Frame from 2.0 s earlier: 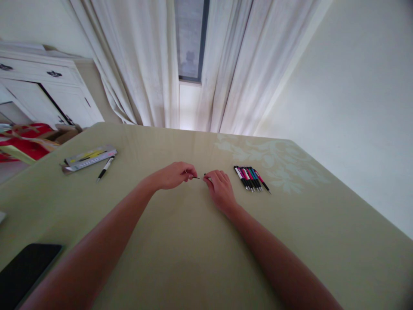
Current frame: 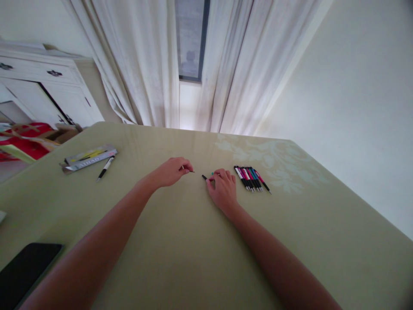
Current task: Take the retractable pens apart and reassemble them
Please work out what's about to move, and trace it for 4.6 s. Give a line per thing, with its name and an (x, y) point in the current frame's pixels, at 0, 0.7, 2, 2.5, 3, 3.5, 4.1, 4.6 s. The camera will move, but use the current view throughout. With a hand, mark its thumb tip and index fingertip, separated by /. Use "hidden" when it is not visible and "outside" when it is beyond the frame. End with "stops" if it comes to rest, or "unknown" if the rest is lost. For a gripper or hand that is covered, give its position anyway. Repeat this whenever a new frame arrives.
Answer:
black pen grip section: (205, 177) (202, 177) (197, 172) (196, 172) (190, 175) (192, 173) (195, 174) (199, 172)
thin ink refill: (186, 169) (187, 170) (187, 167) (188, 161) (199, 174) (199, 175) hidden hidden
left hand: (188, 170)/(191, 172) (188, 171)/(190, 174) (192, 172)/(193, 169) (195, 167)/(194, 162) (201, 178)/(202, 178) (200, 178)/(202, 177) (204, 179)/(204, 179) (199, 166)/(195, 172)
right hand: (208, 178)/(210, 181) (205, 179)/(206, 179) (214, 177)/(215, 172) (213, 175)/(208, 172) (213, 174)/(210, 170) (208, 178)/(202, 176) (207, 179)/(205, 175) (212, 175)/(208, 173)

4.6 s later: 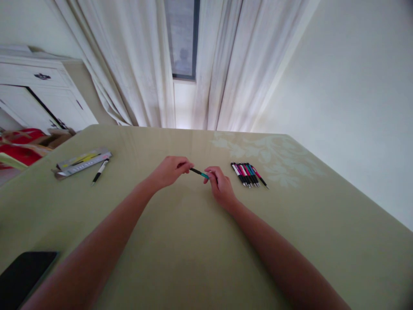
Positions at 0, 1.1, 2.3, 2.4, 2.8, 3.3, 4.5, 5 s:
teal pen barrel: (206, 177) (208, 177) (208, 178) (210, 177) (215, 176) (215, 175) (235, 166) (235, 169)
black pen grip section: (196, 171) (197, 171) (199, 173) (199, 174) (202, 174) (204, 174) hidden hidden
white pen barrel: (104, 165) (104, 165) (104, 165) (104, 165) (104, 165) (104, 165) hidden (114, 162)
left hand: (195, 165)/(192, 171) (194, 170)/(192, 168) (193, 171)/(191, 175) (195, 173)/(193, 174) (199, 175)/(198, 174) (201, 176)/(200, 174) (136, 163)/(128, 166) (118, 167)/(111, 162)
right hand: (209, 173)/(205, 171) (209, 173)/(205, 172) (209, 172)/(208, 170) (212, 169)/(212, 166) (218, 160)/(217, 158) (213, 159)/(213, 157) (230, 166)/(230, 164) (205, 181)/(204, 178)

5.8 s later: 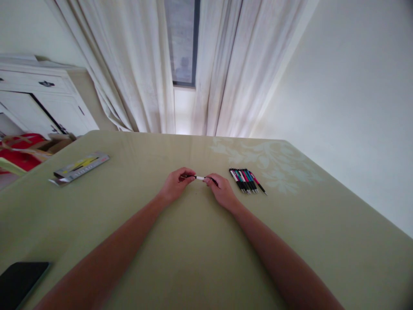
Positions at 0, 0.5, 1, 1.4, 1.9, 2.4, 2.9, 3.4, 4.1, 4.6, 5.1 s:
white pen barrel: (203, 178) (203, 180) (205, 177) (204, 180) (205, 180) (205, 181) (204, 182) (205, 179) (213, 172) (213, 174) (209, 177)
black pen grip section: (190, 177) (192, 180) (194, 176) (195, 180) (196, 182) (196, 183) (195, 184) (193, 181) (184, 178) (184, 179) (186, 181)
thin ink refill: hidden hidden hidden hidden hidden hidden hidden hidden (192, 175) (193, 175) (199, 180)
left hand: (195, 177)/(195, 175) (193, 173)/(196, 176) (196, 175)/(193, 179) (196, 175)/(194, 183) (198, 178)/(197, 183) (198, 180)/(197, 186) (198, 182)/(198, 187) (196, 182)/(200, 180) (191, 178)/(191, 176) (195, 177)/(194, 178) (198, 178)/(194, 186)
right hand: (205, 179)/(204, 183) (205, 180)/(204, 184) (207, 177)/(206, 183) (206, 179)/(205, 184) (207, 178)/(204, 180) (207, 179)/(204, 179) (208, 178)/(204, 179) (209, 179)/(205, 178) (216, 173)/(214, 172) (213, 175)/(215, 174) (207, 178)/(207, 180)

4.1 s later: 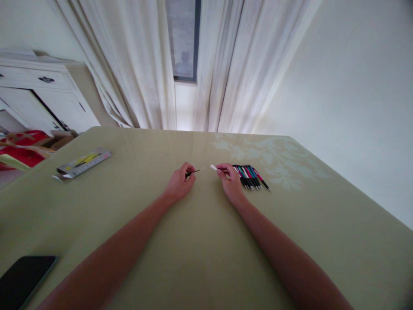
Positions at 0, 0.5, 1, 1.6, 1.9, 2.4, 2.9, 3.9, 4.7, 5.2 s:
black pen grip section: (188, 174) (188, 175) (189, 178) (184, 172) (195, 178) (195, 178) (196, 177) hidden (205, 177) (209, 172)
thin ink refill: (197, 171) (198, 171) (204, 176) (203, 183) stops
left hand: (193, 174)/(194, 173) (198, 173)/(197, 174) (201, 175)/(197, 182) (192, 168)/(192, 173) (202, 178)/(203, 178) (203, 180)/(199, 179) (200, 177)/(201, 178) (202, 181)/(203, 182) (200, 173)/(196, 167) (194, 166)/(194, 174)
right hand: (219, 169)/(217, 168) (216, 172)/(217, 171) (210, 174)/(209, 176) (202, 182)/(205, 185) (215, 175)/(212, 176) (204, 181)/(201, 181) (204, 181)/(204, 182) (206, 181)/(208, 182) (207, 179)/(207, 180) (213, 179)/(215, 180)

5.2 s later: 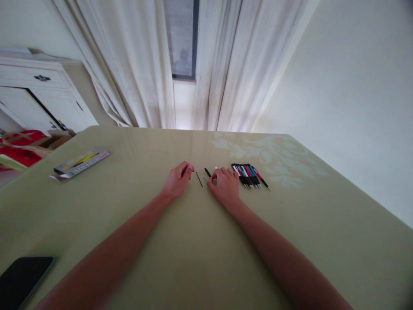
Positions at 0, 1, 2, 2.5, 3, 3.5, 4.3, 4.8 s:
thin ink refill: (199, 179) hidden hidden (202, 183) (190, 169) (191, 171) (185, 162) (184, 162)
left hand: (193, 165)/(193, 173) (204, 183)/(210, 178) (204, 181)/(206, 182) (199, 179)/(201, 181) (195, 168)/(191, 166) (197, 170)/(190, 169) (193, 166)/(191, 164) (191, 165)/(189, 162)
right hand: (212, 178)/(214, 179) (213, 176)/(214, 177) (212, 173)/(212, 173) (207, 177)/(207, 179) (208, 176)/(206, 176) stops

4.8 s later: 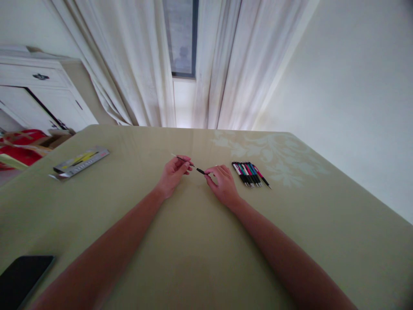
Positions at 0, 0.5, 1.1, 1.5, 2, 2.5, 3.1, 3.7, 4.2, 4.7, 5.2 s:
white pen barrel: (217, 169) (217, 169) (217, 169) (219, 170) (214, 169) (212, 170) (208, 175) (209, 174) (211, 174) stops
black pen grip section: (202, 172) (202, 172) (201, 173) (196, 179) (187, 173) (187, 173) (192, 175) (196, 171) (198, 169) stops
thin ink refill: (184, 160) (185, 160) (188, 165) (193, 163) (197, 170) (196, 171) hidden hidden hidden hidden hidden
left hand: (191, 164)/(189, 161) (191, 164)/(191, 161) (196, 169)/(198, 172) (197, 168)/(192, 157) (200, 171)/(199, 171) (200, 172)/(199, 172) (202, 176)/(201, 175) (199, 171)/(198, 168) (193, 164)/(193, 165) (195, 167)/(194, 164) (196, 168)/(195, 169)
right hand: (207, 175)/(204, 174) (207, 176)/(204, 175) (206, 176)/(205, 176) (217, 169)/(220, 163) (213, 170)/(208, 166) (212, 172)/(206, 169) (206, 176)/(203, 174) (210, 171)/(207, 170) (211, 169)/(209, 170) stops

